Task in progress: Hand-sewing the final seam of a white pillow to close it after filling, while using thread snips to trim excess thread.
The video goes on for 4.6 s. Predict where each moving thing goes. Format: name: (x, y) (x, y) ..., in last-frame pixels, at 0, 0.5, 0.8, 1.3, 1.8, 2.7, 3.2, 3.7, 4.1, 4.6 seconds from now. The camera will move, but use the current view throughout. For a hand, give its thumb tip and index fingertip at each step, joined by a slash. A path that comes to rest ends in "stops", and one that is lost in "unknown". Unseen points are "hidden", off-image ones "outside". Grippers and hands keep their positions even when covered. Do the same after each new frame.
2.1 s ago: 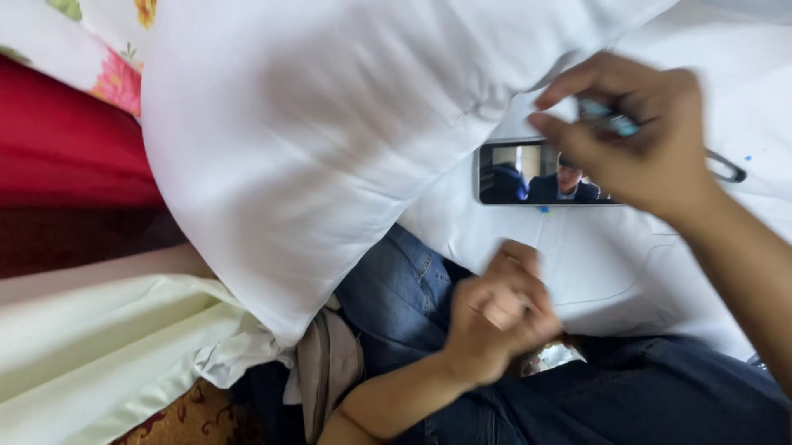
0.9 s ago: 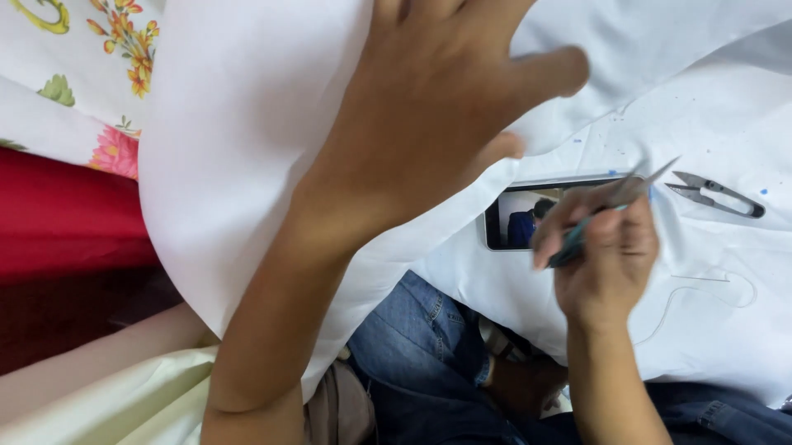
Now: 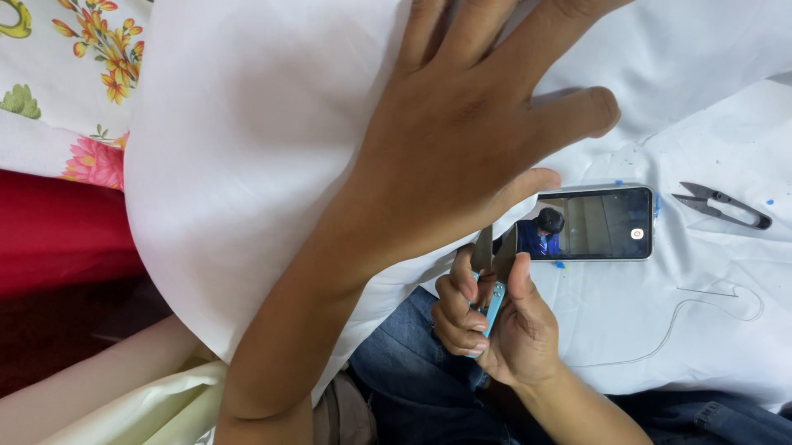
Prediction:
white stuffed pillow: (377, 93) (380, 96) (378, 99) (398, 102) (393, 102) (392, 91) (399, 95) (386, 101) stops
blue-handled thread snips: (486, 292) (480, 294) (480, 290) (544, 260) (494, 224) (538, 260) (537, 269) (480, 304) (482, 299) (496, 288)
left hand: (561, 162)/(565, 132) (560, 162)/(568, 129) (559, 164)/(562, 132) (503, 229)/(486, 249) (436, 193)/(423, 202) (472, 225)/(484, 223) (454, 224)/(449, 228) (449, 232)/(446, 232) (439, 225)/(444, 244) (438, 229)/(454, 246)
right hand: (529, 252)/(479, 297) (519, 257)/(469, 301) (519, 259)/(464, 299) (488, 264)/(505, 249) (441, 199)/(456, 202) (480, 246)/(493, 237) (470, 259)/(482, 248) (508, 264)/(472, 316) (510, 258)/(478, 314) (525, 275)/(470, 307)

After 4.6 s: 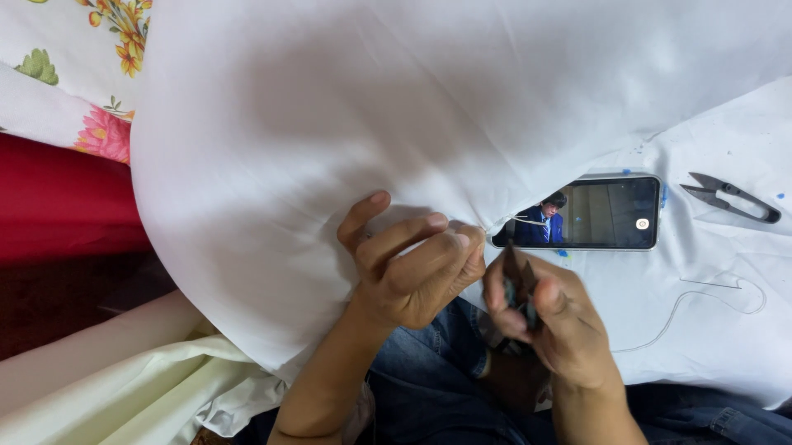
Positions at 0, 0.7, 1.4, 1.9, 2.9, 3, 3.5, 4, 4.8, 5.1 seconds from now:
white stuffed pillow: (398, 80) (387, 79) (382, 80) (386, 84) (392, 81) (390, 83) (397, 83) stops
blue-handled thread snips: (520, 287) (569, 214) (566, 208) (562, 207) (589, 239) (647, 240) (550, 249) (596, 261) (556, 261) (571, 261)
left hand: (456, 221)/(474, 241) (512, 189)/(507, 166) (506, 180)/(503, 162) (496, 177)/(502, 162) (495, 177)/(503, 160) (498, 179)/(503, 160) (501, 189)/(502, 160) (499, 187)/(501, 161) (507, 187)/(508, 165) (512, 185)/(515, 169)
right hand: (555, 276)/(488, 305) (525, 188)/(567, 181) (524, 182)/(570, 178) (512, 194)/(560, 183) (572, 185)/(565, 182) (626, 197)/(613, 187) (522, 173)/(527, 171) (565, 182)/(570, 179) (520, 177)/(547, 178) (527, 188)/(561, 180)

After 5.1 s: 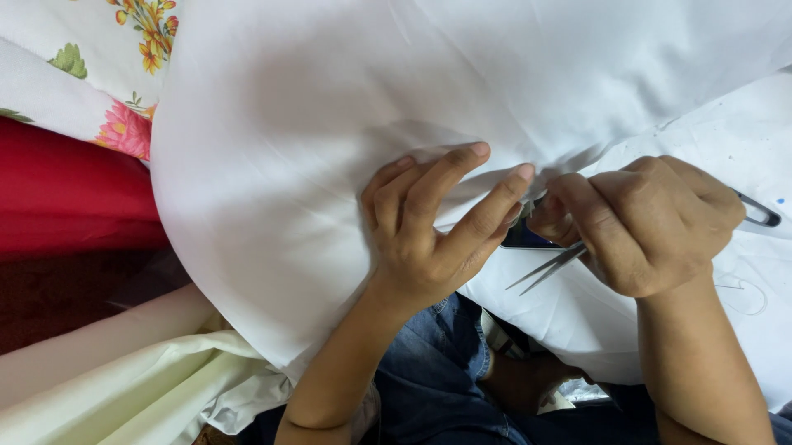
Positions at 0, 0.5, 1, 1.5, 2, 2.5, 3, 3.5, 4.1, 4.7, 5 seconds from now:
white stuffed pillow: (415, 79) (416, 77) (413, 78) (414, 83) (409, 84) (392, 92) stops
blue-handled thread snips: (575, 251) (580, 244) (585, 237) (547, 222) (556, 216) (538, 222) (537, 219) (539, 220) (536, 220) (549, 231) (546, 232)
left hand: (519, 180)/(524, 162) (526, 186)/(526, 182) (503, 207)/(501, 218) (496, 214)/(506, 220) (508, 185)/(495, 160) (483, 161)/(487, 134) (493, 169)/(484, 137) (482, 173)/(488, 142) (493, 166)/(490, 153) (461, 196)/(467, 158) (470, 195)/(468, 189)
right hand: (534, 182)/(566, 176) (636, 184)/(680, 191) (554, 258)/(566, 217) (504, 212)/(544, 201) (533, 228)/(543, 221) (506, 212)/(528, 189) (505, 209)/(530, 186) (509, 211)/(530, 202) (502, 218)/(523, 210) (511, 235)/(535, 210) (502, 233)/(528, 213)

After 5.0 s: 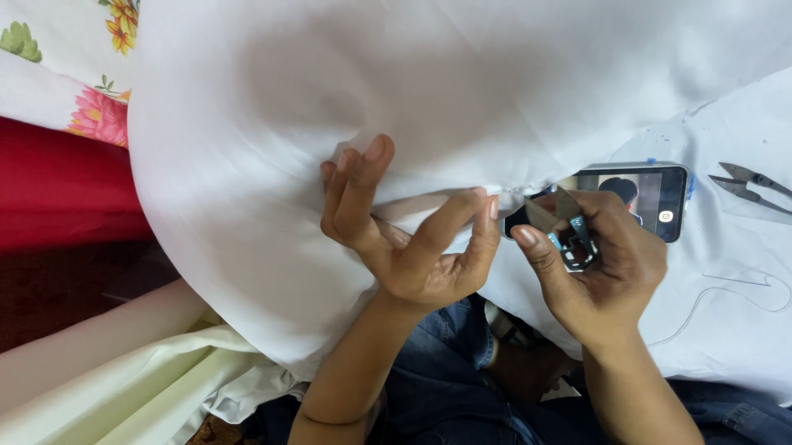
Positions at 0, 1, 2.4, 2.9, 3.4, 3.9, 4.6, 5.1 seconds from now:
blue-handled thread snips: (568, 231) (573, 224) (574, 226) (572, 226) (560, 221) (558, 219) (619, 238) (601, 231)
left hand: (485, 191)/(484, 186) (498, 203)/(489, 197) (498, 209)/(493, 200) (501, 206)/(497, 200) (509, 202)/(514, 203) (513, 199)/(511, 203) (489, 212)/(465, 219) (497, 214)/(489, 201)
right hand: (517, 231)/(547, 209) (525, 213)/(563, 199) (528, 212)/(565, 198) (527, 206)/(563, 192) (524, 200)/(565, 190) (524, 196)/(558, 188) (550, 198)/(591, 183) (578, 193)/(561, 186)

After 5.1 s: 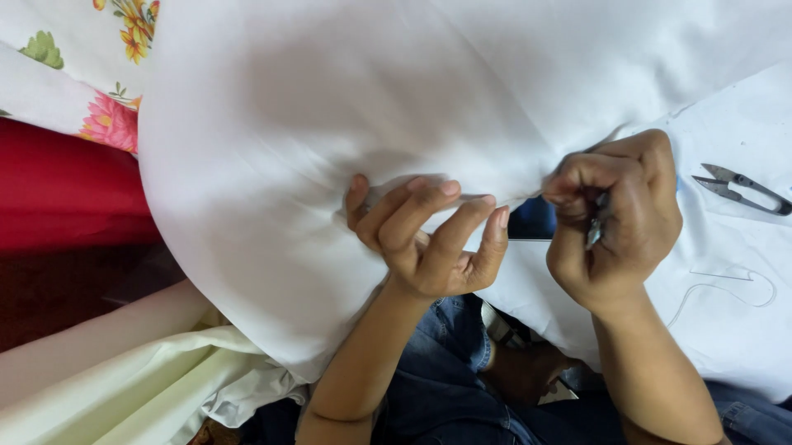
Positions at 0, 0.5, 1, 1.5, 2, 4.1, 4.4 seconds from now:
white stuffed pillow: (402, 74) (404, 69) (424, 63) (427, 58) (422, 64) hidden (369, 134)
blue-handled thread snips: (596, 224) (624, 242) (610, 212) (587, 199) (585, 206) (669, 284) (528, 324)
left hand: (498, 209)/(490, 195) (568, 162)/(561, 173) (510, 196)/(513, 182) (513, 211)/(519, 194) (511, 209)/(521, 189) unknown
right hand: (574, 188)/(558, 181) (604, 200)/(602, 197) (593, 225)/(598, 184) (552, 186)/(584, 185) (557, 183)/(578, 196) (791, 190)/(680, 229) (462, 325)/(469, 268)

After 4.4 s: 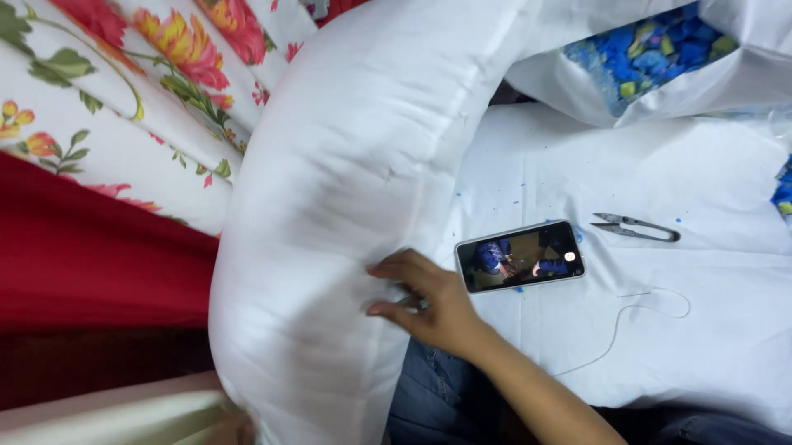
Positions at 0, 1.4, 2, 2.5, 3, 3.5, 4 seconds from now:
white stuffed pillow: (346, 216) (320, 159) (326, 162) stops
blue-handled thread snips: (415, 298) (433, 279) (408, 281) (413, 279) (406, 276) (414, 273) (409, 278)
left hand: (246, 414)/(239, 400) (363, 220)/(355, 226) (370, 222)/(365, 215) (372, 222)/(368, 212) (377, 224)/(375, 209) (383, 220)/(372, 224) (382, 225)/(376, 215)
right hand: (373, 298)/(375, 265) (424, 269)/(429, 265) (399, 264)/(400, 264) (407, 261)/(408, 260) (401, 257)/(402, 258) (417, 255)/(421, 258) (403, 261)/(405, 257)

